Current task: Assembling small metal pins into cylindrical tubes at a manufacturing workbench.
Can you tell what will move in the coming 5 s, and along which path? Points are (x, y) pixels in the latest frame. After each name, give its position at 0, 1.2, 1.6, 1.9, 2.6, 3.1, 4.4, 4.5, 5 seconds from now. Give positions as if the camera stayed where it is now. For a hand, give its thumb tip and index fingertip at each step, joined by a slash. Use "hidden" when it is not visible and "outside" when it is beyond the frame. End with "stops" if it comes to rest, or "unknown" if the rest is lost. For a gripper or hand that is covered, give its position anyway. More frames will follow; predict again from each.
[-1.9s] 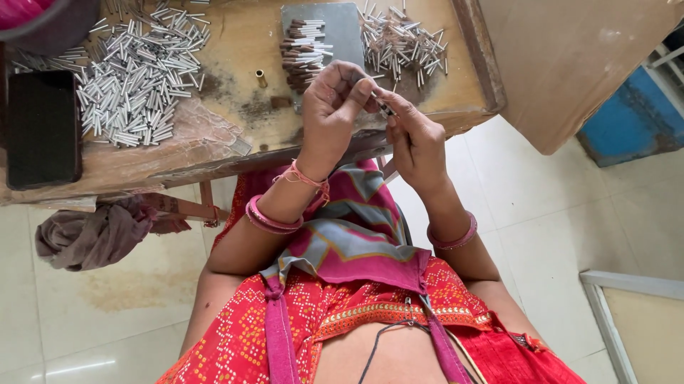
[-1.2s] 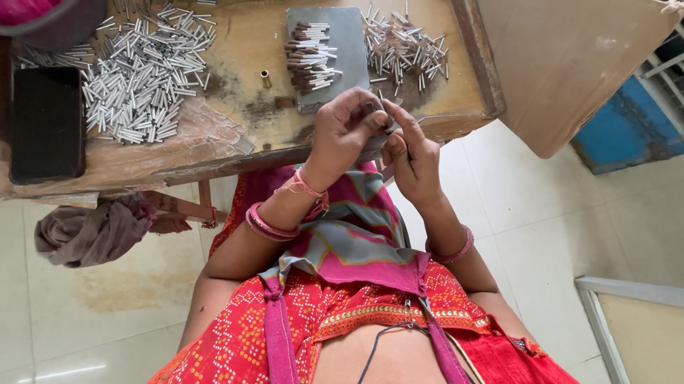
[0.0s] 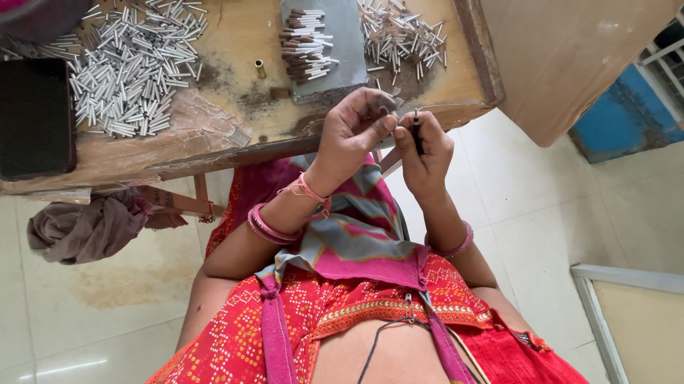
black pin tool with metal tip: (417, 132) (415, 99) (409, 99) (392, 89) (413, 75) (418, 60) (414, 127) (414, 129) (423, 116)
small silver tube with brown tip: hidden hidden hidden hidden (385, 76) (397, 109) (388, 112) stops
left hand: (388, 117)/(385, 111) (348, 99)/(346, 90) (363, 99)/(359, 93) (316, 72)/(319, 55) (378, 60)/(374, 57) (399, 106)/(392, 108) (380, 108)/(379, 101) (379, 108)/(378, 102) (383, 117)/(383, 105)
right hand: (400, 126)/(403, 129) (403, 87)/(407, 92) (389, 88)/(392, 94) (385, 90)/(389, 84) (387, 75)/(396, 75) (420, 68)/(408, 61) (394, 117)/(401, 117) (392, 119)/(401, 118) (406, 111)/(402, 113)

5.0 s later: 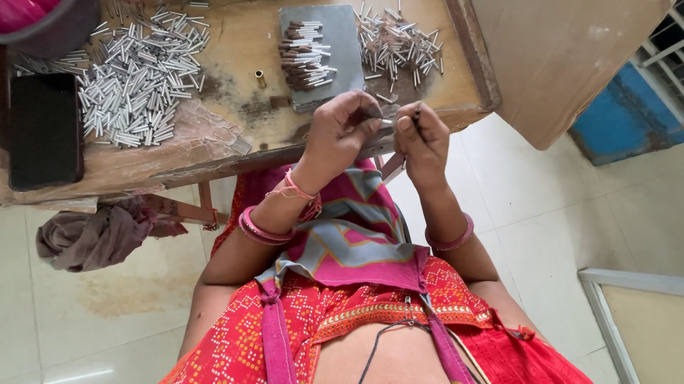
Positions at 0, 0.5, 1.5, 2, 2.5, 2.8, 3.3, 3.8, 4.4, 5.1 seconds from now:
black pin tool with metal tip: (418, 124) (394, 101) (380, 97) (383, 111) (412, 131) (410, 131) (412, 119) (399, 113) (416, 95) (381, 127)
small silver tube with brown tip: hidden hidden (373, 88) (374, 98) (386, 115) (382, 116) (351, 109) (316, 88) stops
small silver tube with brown tip: hidden hidden (374, 116) (374, 116) (374, 116) (374, 116) (374, 116) (379, 120) (392, 125) (373, 119)
left hand: (379, 125)/(378, 114) (341, 86)/(344, 85) (360, 70)/(358, 73) (374, 95)/(371, 93) (379, 114)/(380, 106) (376, 106)/(375, 105) (347, 115)/(345, 104) (369, 127)/(371, 117) (389, 131)/(389, 128) (368, 116)/(366, 112)
right hand: (401, 119)/(398, 121) (387, 102)/(394, 97) (382, 97)/(377, 78) (384, 111)/(377, 81) (390, 121)/(395, 122) (390, 124)/(396, 125) (395, 110)/(397, 110) (386, 119)/(387, 115) (411, 98)/(405, 82) (378, 128)/(374, 95)

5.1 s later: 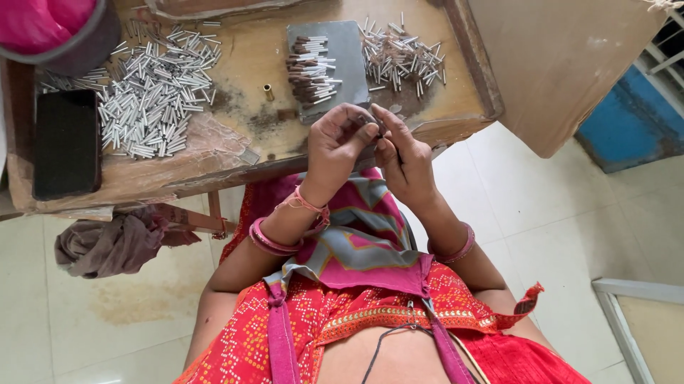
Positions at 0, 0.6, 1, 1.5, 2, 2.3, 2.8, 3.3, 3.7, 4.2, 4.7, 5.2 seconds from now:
black pin tool with metal tip: (386, 135) (410, 151) (407, 153) (411, 155) (401, 120) (396, 102) (428, 93) (388, 111) (389, 125) (396, 139) (417, 147) (436, 104)
small silver tube with brown tip: (377, 128) (387, 141) (389, 142) (389, 143) (334, 103) hidden hidden hidden hidden hidden hidden hidden
small silver tube with brown tip: hidden hidden hidden hidden hidden hidden hidden (381, 104) (382, 115) (380, 122) (392, 132) (383, 122)
left hand: (372, 125)/(370, 121) (378, 133)/(378, 128) (383, 138)/(381, 130) (384, 135)/(381, 132) (333, 105)/(328, 95) (326, 91)/(326, 77) (388, 97)/(388, 98) (371, 86)/(369, 86) (372, 99)/(370, 95) (373, 110)/(370, 106) (383, 124)/(384, 122) (380, 128)/(380, 118)
right hand: (382, 136)/(379, 105) (392, 143)/(397, 143) (391, 144)/(394, 142) (394, 147)/(396, 149) (385, 91)/(386, 81) (391, 101)/(399, 96) (409, 89)/(411, 84) (389, 111)/(383, 90) (391, 123)/(384, 92) (389, 132)/(382, 111) (397, 136)/(403, 139) (421, 100)/(415, 113)

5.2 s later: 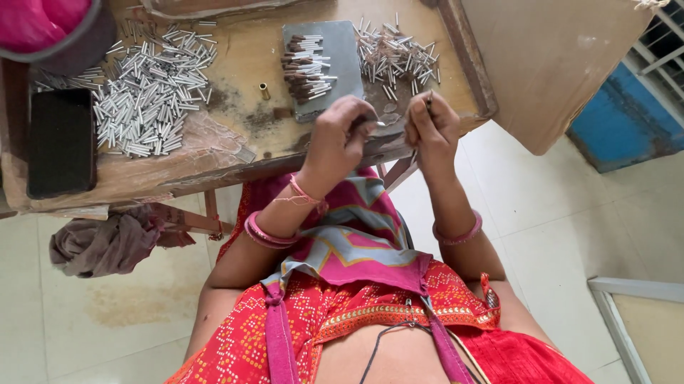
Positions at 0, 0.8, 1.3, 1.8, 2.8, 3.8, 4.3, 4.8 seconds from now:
black pin tool with metal tip: (429, 107) (401, 112) (382, 112) (379, 126) (407, 146) (423, 102) (383, 123) (383, 133)
small silver tube with brown tip: hidden (378, 100) (371, 103) (372, 118) (387, 138) hidden hidden hidden
small silver tube with brown tip: hidden hidden hidden hidden hidden (395, 125) (374, 115) (376, 126)
left hand: (374, 130)/(374, 120) (373, 99)/(371, 99) (360, 94)/(360, 91) (365, 113)/(364, 108) (383, 133)/(379, 126) (393, 129)/(392, 126) (364, 105)/(364, 101) (369, 121)/(368, 118)
right hand: (414, 102)/(408, 115) (383, 103)/(389, 100) (391, 113)/(382, 96) (379, 128)/(374, 101) (388, 140)/(395, 145) (404, 104)/(403, 102) (384, 123)/(379, 101) (380, 134)/(379, 100)

